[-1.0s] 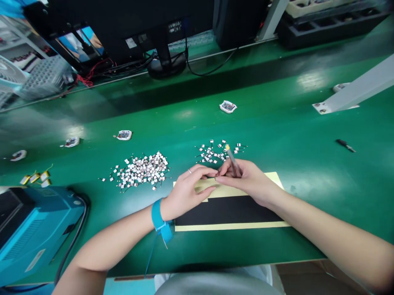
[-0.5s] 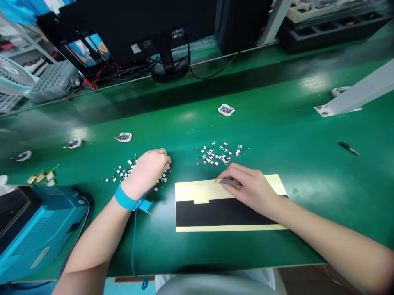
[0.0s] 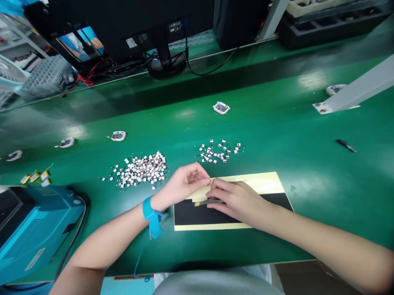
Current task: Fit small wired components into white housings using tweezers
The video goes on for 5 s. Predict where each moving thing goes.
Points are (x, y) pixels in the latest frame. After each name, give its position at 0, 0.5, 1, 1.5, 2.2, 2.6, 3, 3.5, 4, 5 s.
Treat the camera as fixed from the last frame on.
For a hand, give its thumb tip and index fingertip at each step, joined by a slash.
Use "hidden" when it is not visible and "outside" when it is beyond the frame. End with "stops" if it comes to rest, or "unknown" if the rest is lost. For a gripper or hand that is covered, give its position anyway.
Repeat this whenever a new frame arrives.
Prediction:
metal tweezers with yellow end: (211, 202) (206, 208) (206, 207) (226, 168) (218, 171) (220, 172) (226, 166) (232, 162) (219, 189) (212, 197)
yellow sheet with black adhesive pads: (230, 203) (233, 201) (233, 201) (229, 199) (229, 199) (229, 199) (229, 199) (229, 199) (229, 199) (235, 193)
left hand: (209, 180)/(207, 180) (208, 176)/(214, 174) (210, 179)/(215, 176) (208, 181)/(209, 166) (207, 185)/(207, 183) (207, 186)/(206, 186) (207, 185)/(204, 182) (187, 167)/(192, 162) (164, 161)/(164, 163) (210, 179)/(213, 178)
right hand: (211, 203)/(211, 198) (227, 203)/(213, 200) (229, 203)/(215, 205) (214, 181)/(214, 184) (209, 183)/(210, 187) (208, 187)/(214, 189) (210, 178)/(215, 181) (223, 169)/(227, 169) (220, 190)/(216, 183) (227, 194)/(215, 190)

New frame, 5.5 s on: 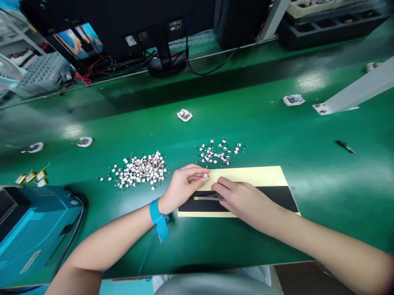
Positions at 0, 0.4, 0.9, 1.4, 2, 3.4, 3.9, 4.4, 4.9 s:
metal tweezers with yellow end: (211, 197) (211, 195) (226, 169) (219, 174) (227, 170) (225, 184) (214, 193) (211, 200) (210, 197)
small wired component: (206, 175) (206, 176) (204, 175) (209, 184) (210, 187) hidden hidden hidden hidden
small wired component: hidden hidden hidden hidden hidden hidden (178, 160) (209, 178) (207, 178)
left hand: (209, 179)/(212, 172) (206, 177)/(211, 176) (204, 179)/(204, 168) (206, 186)/(209, 180) (209, 192)/(209, 190) (163, 161)/(162, 165) (174, 162)/(179, 165) (209, 183)/(217, 175) (210, 181)/(213, 175)
right hand: (226, 196)/(216, 194) (222, 195)/(212, 189) (213, 179)/(216, 182) (211, 186)/(212, 187) (212, 191)/(226, 192) (223, 179)/(226, 182) (217, 194)/(214, 187) (231, 193)/(215, 191) (233, 196)/(217, 195)

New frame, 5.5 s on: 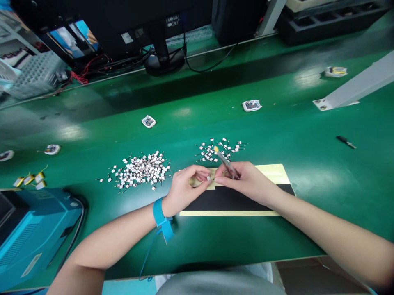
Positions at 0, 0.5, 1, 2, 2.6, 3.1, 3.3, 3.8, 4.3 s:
metal tweezers with yellow end: (227, 164) (221, 169) (228, 166) (232, 171) (222, 196) (221, 201) (221, 199) (233, 167) (230, 170)
small wired component: hidden hidden hidden hidden (198, 172) (208, 173) (207, 174) (210, 178) (212, 182)
left hand: (209, 180)/(209, 174) (208, 184)/(211, 177) (211, 185)/(212, 177) (168, 166)/(169, 164) (198, 172)/(198, 170) (210, 175)/(212, 172) (210, 176)/(210, 172) (210, 182)/(212, 174) (212, 187)/(213, 175)
right hand: (215, 178)/(217, 183) (212, 182)/(213, 186) (213, 184)/(224, 186) (234, 169)/(226, 166) (227, 194)/(220, 187) (235, 192)/(225, 193) (234, 194)/(224, 192) (217, 177)/(218, 180) (212, 183)/(215, 187)

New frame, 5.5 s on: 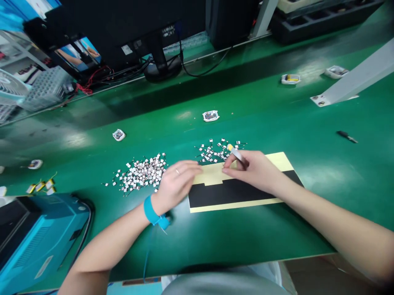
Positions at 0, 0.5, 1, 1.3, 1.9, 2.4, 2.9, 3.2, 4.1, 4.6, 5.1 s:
metal tweezers with yellow end: (239, 157) (230, 179) (223, 192) (224, 191) (233, 165) (227, 172) (228, 172) (227, 173) (235, 174) (243, 154) (226, 192)
small wired component: hidden hidden (200, 171) (205, 176) (207, 175) (209, 180) (210, 180) (210, 181) (211, 181) hidden hidden
left hand: (195, 173)/(203, 171) (164, 154)/(164, 157) (201, 173)/(201, 171) (208, 180)/(207, 177) (206, 179)/(209, 175) (206, 184)/(209, 175) (208, 184)/(210, 175) (208, 185)/(210, 175) (210, 188)/(209, 173) (207, 164)/(207, 160) (211, 166)/(211, 167)
right hand: (223, 170)/(227, 170) (230, 184)/(224, 179) (243, 186)/(226, 184) (244, 185)/(229, 188) (214, 178)/(216, 180) (209, 183)/(214, 185) (210, 183)/(214, 185) (210, 183)/(214, 185) (213, 185)/(217, 178) (236, 161)/(236, 163) (236, 187)/(231, 187)

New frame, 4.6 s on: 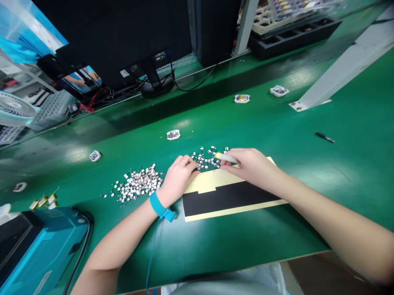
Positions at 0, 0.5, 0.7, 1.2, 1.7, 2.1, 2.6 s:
metal tweezers with yellow end: (230, 159) (218, 196) (219, 196) (220, 186) (222, 174) (219, 177) (218, 176)
small wired component: hidden hidden (211, 188) (202, 180) (202, 184) stops
left hand: (199, 170)/(198, 167) (202, 172)/(202, 172) (209, 188)/(212, 185) (206, 182)/(203, 179) (201, 187)/(202, 180) (202, 188)/(204, 180) (203, 190)/(204, 181)
right hand: (224, 166)/(225, 168) (227, 191)/(222, 191) (228, 191)/(220, 194) (219, 187)/(219, 187) (204, 185)/(207, 189) (204, 186)/(207, 190) (207, 189)/(207, 191)

